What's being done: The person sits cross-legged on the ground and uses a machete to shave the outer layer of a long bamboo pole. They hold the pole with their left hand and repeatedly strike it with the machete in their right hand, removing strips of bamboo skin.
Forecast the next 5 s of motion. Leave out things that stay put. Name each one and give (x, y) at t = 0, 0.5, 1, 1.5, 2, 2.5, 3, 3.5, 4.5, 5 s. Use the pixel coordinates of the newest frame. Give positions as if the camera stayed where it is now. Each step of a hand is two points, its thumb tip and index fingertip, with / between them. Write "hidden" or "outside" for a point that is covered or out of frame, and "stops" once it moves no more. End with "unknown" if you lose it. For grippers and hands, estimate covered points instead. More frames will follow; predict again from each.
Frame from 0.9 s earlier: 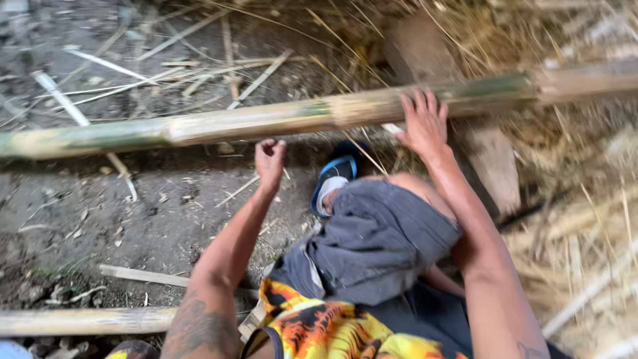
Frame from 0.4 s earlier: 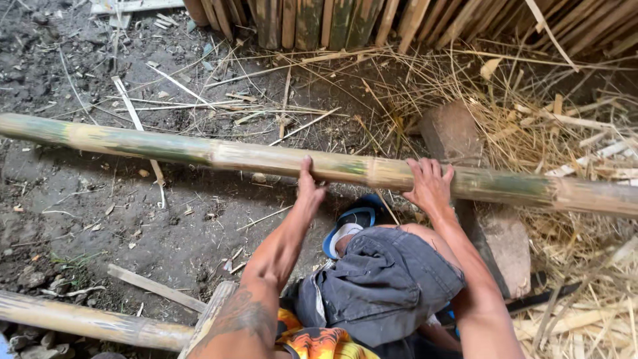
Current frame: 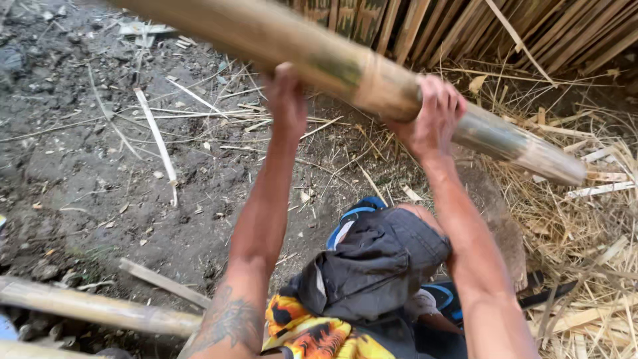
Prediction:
long bamboo pole: (334, 66) (408, 10) (376, 51) (358, 193) (372, 195) (385, 189) (371, 179) (382, 181) (381, 186) (387, 193)
machete with blue handle: hidden hidden hidden (497, 312) (497, 312) (527, 305) (537, 296) (502, 198) (583, 248) (576, 235)
left hand: (300, 75)/(272, 50) outside (356, 68)/(351, 12) (262, 199)/(274, 168) (362, 188)/(366, 162) (432, 217)/(453, 181) (428, 214)/(443, 174) (437, 217)/(445, 175) (430, 222)/(450, 185) (434, 230)/(451, 191)
right hand: (380, 120)/(414, 81) outside outside/(615, 73) (459, 221)/(437, 217) (390, 210)/(384, 204) (493, 318)/(490, 319) (475, 319)/(487, 331) (488, 244)/(507, 251) (550, 265)/(556, 265) (549, 247)/(560, 249)

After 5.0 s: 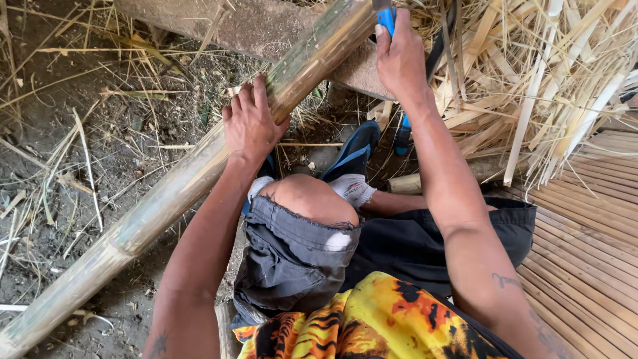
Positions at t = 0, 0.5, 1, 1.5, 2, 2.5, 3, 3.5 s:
long bamboo pole: (214, 152) (214, 147) (200, 147) (197, 143) (190, 144) (205, 139) (221, 145) (202, 137)
machete with blue handle: (383, 6) (384, 28) (372, 21) (369, 14) (364, 8) outside outside (371, 18)
left hand: (290, 122)/(256, 74) (283, 119)/(253, 71) (274, 111)/(244, 67) (277, 109)/(243, 68) (272, 105)/(241, 67) (267, 101)/(244, 73) (277, 107)/(260, 73) (288, 102)/(251, 60)
right hand: (380, 26)/(390, 16) (392, 70)/(402, 62) (382, 70)/(392, 61) (375, 65)/(384, 59) (371, 66)/(381, 60) (366, 56)/(378, 49) (363, 22)/(376, 17) (374, 79)/(387, 69)

